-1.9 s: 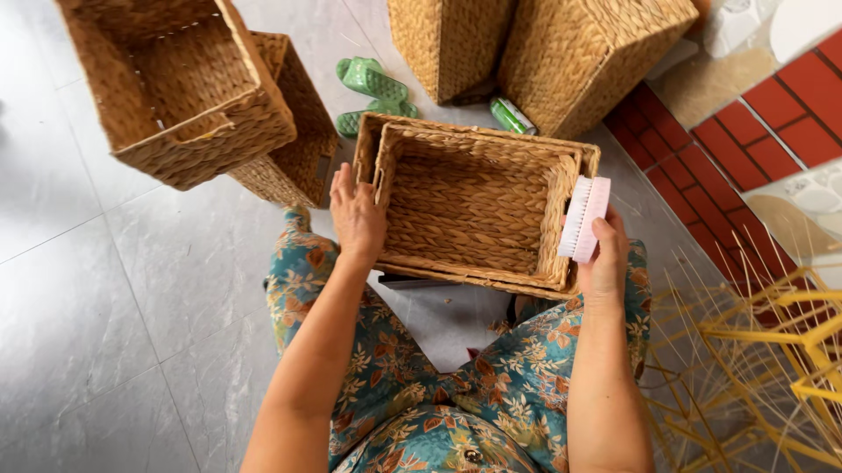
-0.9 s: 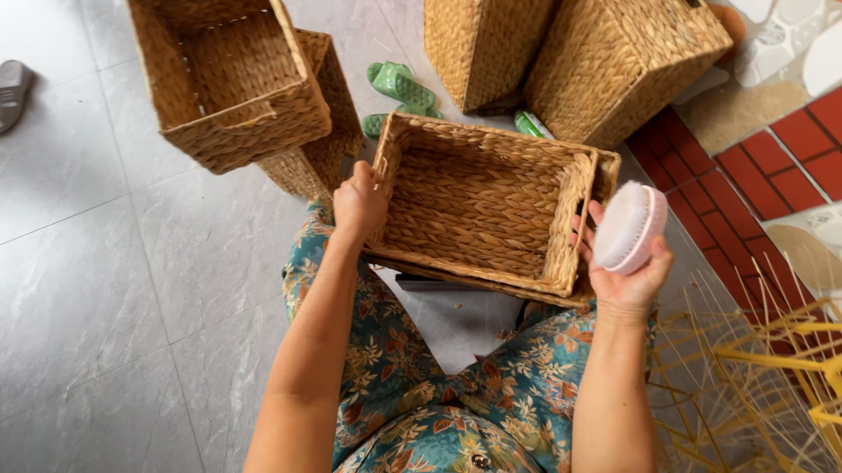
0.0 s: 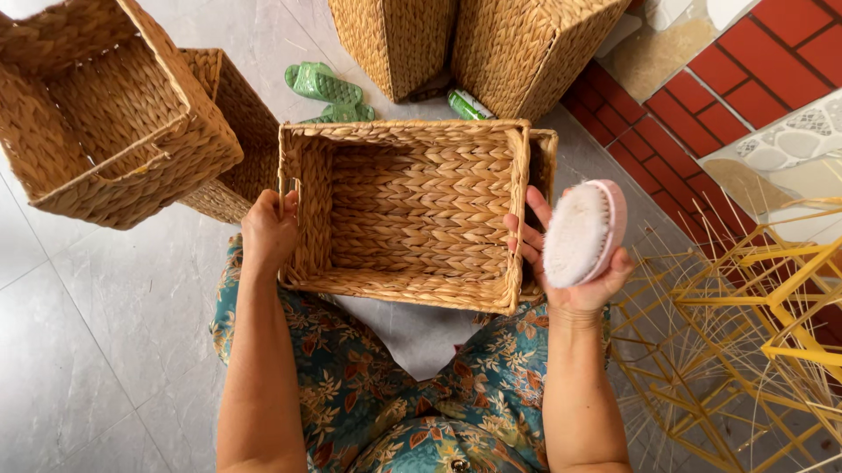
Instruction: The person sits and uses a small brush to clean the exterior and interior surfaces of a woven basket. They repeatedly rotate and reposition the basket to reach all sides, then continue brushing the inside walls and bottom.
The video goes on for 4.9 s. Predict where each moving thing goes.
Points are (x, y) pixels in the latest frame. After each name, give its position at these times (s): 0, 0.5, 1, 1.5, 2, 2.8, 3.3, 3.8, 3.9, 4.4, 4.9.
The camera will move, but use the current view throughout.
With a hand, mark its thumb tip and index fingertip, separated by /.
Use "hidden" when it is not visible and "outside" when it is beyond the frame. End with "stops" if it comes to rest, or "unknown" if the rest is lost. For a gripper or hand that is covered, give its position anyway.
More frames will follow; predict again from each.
pink oval scrub brush: (584, 234) (592, 254) (615, 229) (727, 244) (717, 277) (826, 373) outside outside outside outside (807, 259)
smaller woven basket: (404, 214) (408, 216) (421, 202) (504, 207) (501, 224) (677, 201) (729, 211) (748, 214) (751, 215) (718, 188) (517, 184)
larger woven basket: (441, 217) (441, 217) (422, 211) (405, 205) (407, 211) (424, 207) (492, 118) (520, 140) (521, 138) (545, 144) (575, 151)
left hand: (294, 195)/(285, 212) (291, 193)/(286, 210) (300, 182)/(300, 201) (313, 180)/(305, 188) (304, 185)/(295, 181) (320, 187)/(315, 193) (479, 73)/(476, 77) (545, 143)/(545, 136) (545, 153)/(551, 141) (572, 219)/(578, 195) (347, 168)/(376, 154)
right hand: (626, 250)/(568, 186) (647, 284)/(574, 203) (670, 268)/(591, 183) (777, 295)/(721, 221) (764, 339)/(716, 244) outside/(837, 334) outside unknown

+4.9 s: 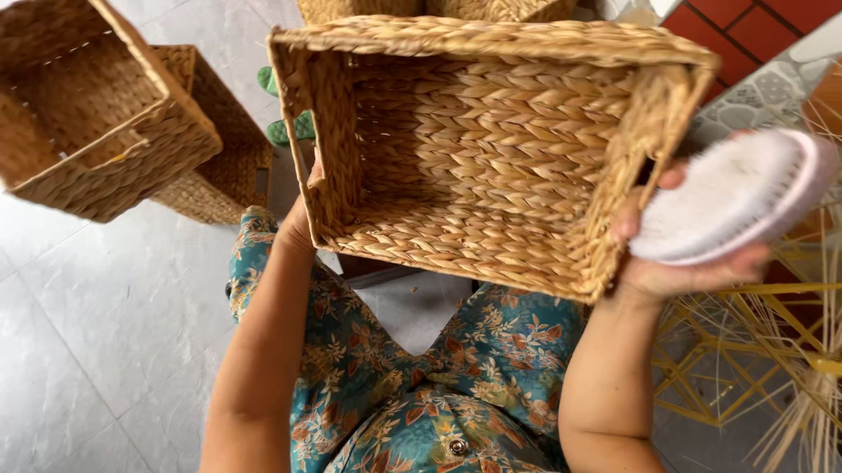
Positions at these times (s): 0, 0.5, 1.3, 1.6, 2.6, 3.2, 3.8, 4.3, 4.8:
pink oval scrub brush: (734, 197) (617, 151) (543, 173) (555, 173) (580, 243) (625, 238) (326, 291) (568, 228) (327, 266)
smaller woven basket: (484, 158) (432, 154) (406, 220) (409, 212) (407, 240) (430, 274) (432, 265) (426, 266) (433, 261)
larger woven basket: (534, 133) (563, 142) stops
left hand: (323, 158)/(350, 146) (215, 164)/(258, 134) (244, 170)/(278, 157) (234, 174)/(270, 158) (281, 311)/(297, 313) (271, 284)/(284, 254) (268, 248)/(291, 231) (272, 247)/(293, 233) (275, 245)/(292, 230)
right hand: (770, 262)/(762, 156) (650, 157)/(607, 102) (567, 174)/(545, 147) (580, 177)/(552, 149) (606, 260)/(594, 214) (659, 255)/(640, 216) (327, 316)/(350, 241) (537, 237)/(586, 195) (328, 292)/(342, 229)

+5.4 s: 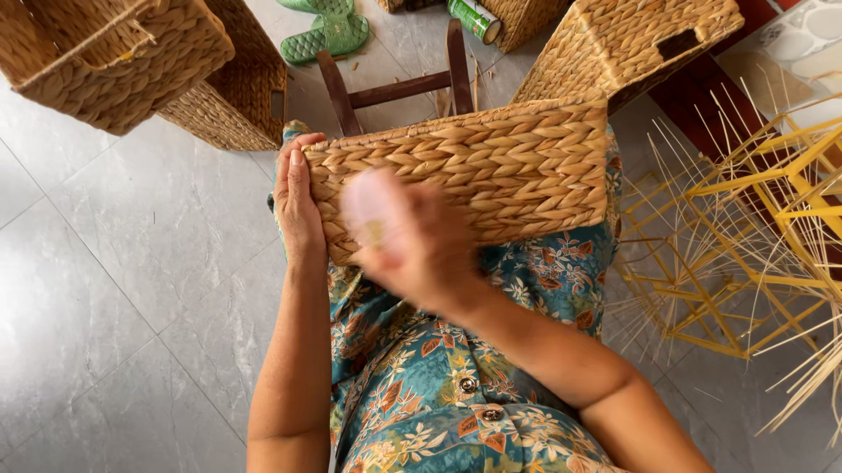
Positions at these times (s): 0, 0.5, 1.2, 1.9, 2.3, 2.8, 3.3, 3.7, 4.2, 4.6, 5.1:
pink oval scrub brush: (376, 214) (638, 161) (544, 134) (403, 156) (545, 131) (457, 152) (437, 162) (486, 151) (391, 220) (540, 173) (402, 206)
left hand: (291, 154)/(316, 142) (287, 155)/(312, 145) (291, 152)/(315, 144) (297, 156)/(318, 142) (304, 149)/(324, 134) (298, 154)/(317, 139) (309, 149)/(326, 133) (303, 153)/(322, 136) (302, 148)/(323, 134) (292, 153)/(314, 139) (287, 154)/(311, 139)
right hand: (378, 231)/(401, 167) (594, 180)/(670, 127) (517, 160)/(563, 102) (391, 184)/(417, 112) (511, 147)/(576, 98) (443, 176)/(477, 110) (416, 186)/(459, 117) (466, 172)/(509, 108) (388, 244)/(413, 177) (510, 196)/(569, 137) (400, 234)/(429, 163)

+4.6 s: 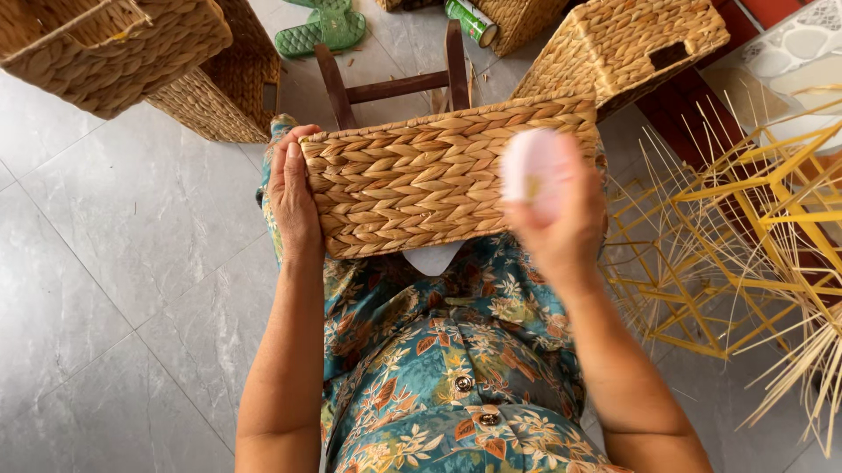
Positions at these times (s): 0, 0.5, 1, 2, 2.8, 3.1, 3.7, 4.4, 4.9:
pink oval scrub brush: (535, 176) (400, 204) (568, 133) (340, 231) (432, 193) (568, 131) (334, 179) (391, 161) (606, 128)
right hand: (506, 198)/(566, 142) (396, 232)/(429, 162) (529, 151)/(598, 100) (341, 270)/(359, 188) (416, 223)/(457, 157) (532, 152)/(594, 95) (331, 217)/(352, 133) (379, 183)/(418, 113) (571, 140)/(643, 93)

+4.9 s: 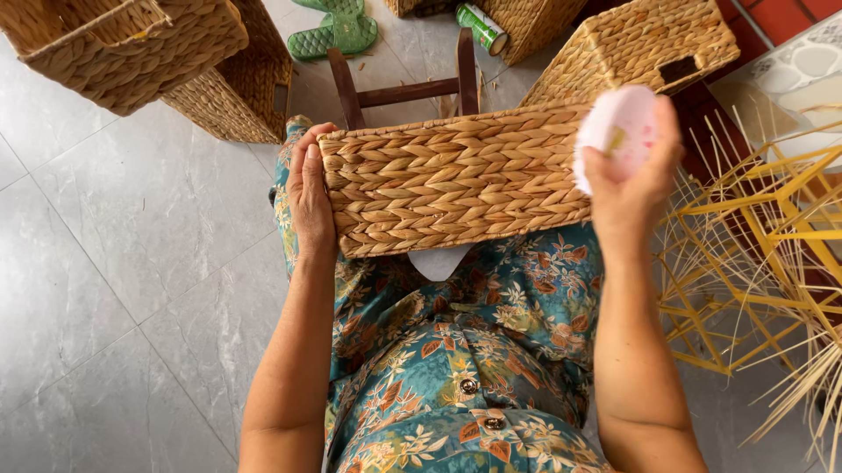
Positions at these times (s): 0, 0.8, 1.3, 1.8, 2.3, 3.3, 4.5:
pink oval scrub brush: (617, 138) (544, 188) (369, 231) (599, 140) (392, 164) (594, 161) (654, 194)
smaller woven basket: (467, 180) (467, 179) (457, 178) (470, 178) (465, 175) (463, 165) (506, 170)
left hand: (307, 147)/(327, 131) (306, 148)/(325, 134) (298, 149)/(320, 133) (308, 149)/(327, 133) (307, 151)/(323, 135) (317, 125)/(333, 114) (476, 94)/(460, 119)
right hand: (581, 148)/(655, 104) (516, 207)/(574, 156) (374, 255)/(393, 185) (556, 159)/(625, 112) (380, 196)/(408, 121) (561, 169)/(626, 126) (676, 205)/(664, 159)

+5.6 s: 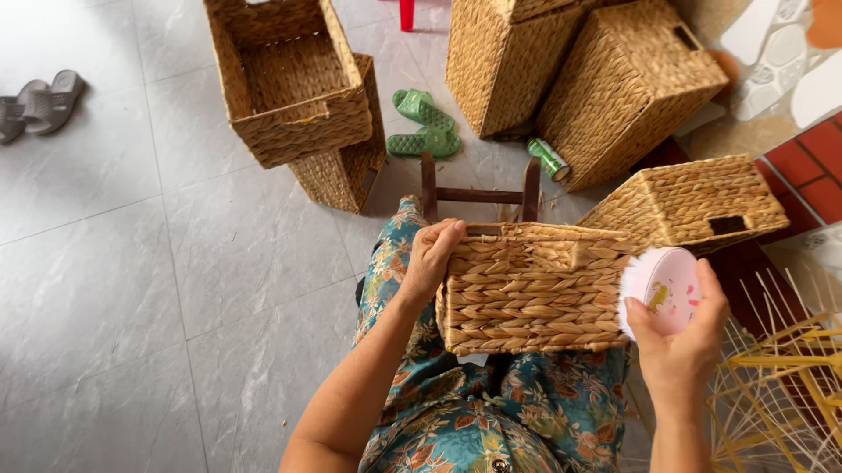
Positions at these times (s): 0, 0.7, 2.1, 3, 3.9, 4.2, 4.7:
pink oval scrub brush: (660, 293) (613, 284) (462, 299) (554, 281) (637, 284) (528, 285) (652, 283)
smaller woven basket: (537, 289) (525, 289) (524, 284) (522, 286) (522, 290) (515, 290) (523, 292)
left hand: (457, 223)/(454, 247) (449, 221)/(448, 247) (441, 212)/(441, 241) (441, 216)/(449, 240) (438, 221)/(443, 247) (427, 219)/(428, 248) (437, 218)/(443, 245)
right hand: (617, 298)/(691, 265) (575, 298)/(640, 260) (447, 323)/(488, 266) (523, 293)/(575, 252) (598, 289)/(670, 259) (501, 304)/(566, 256) (609, 281)/(685, 254)

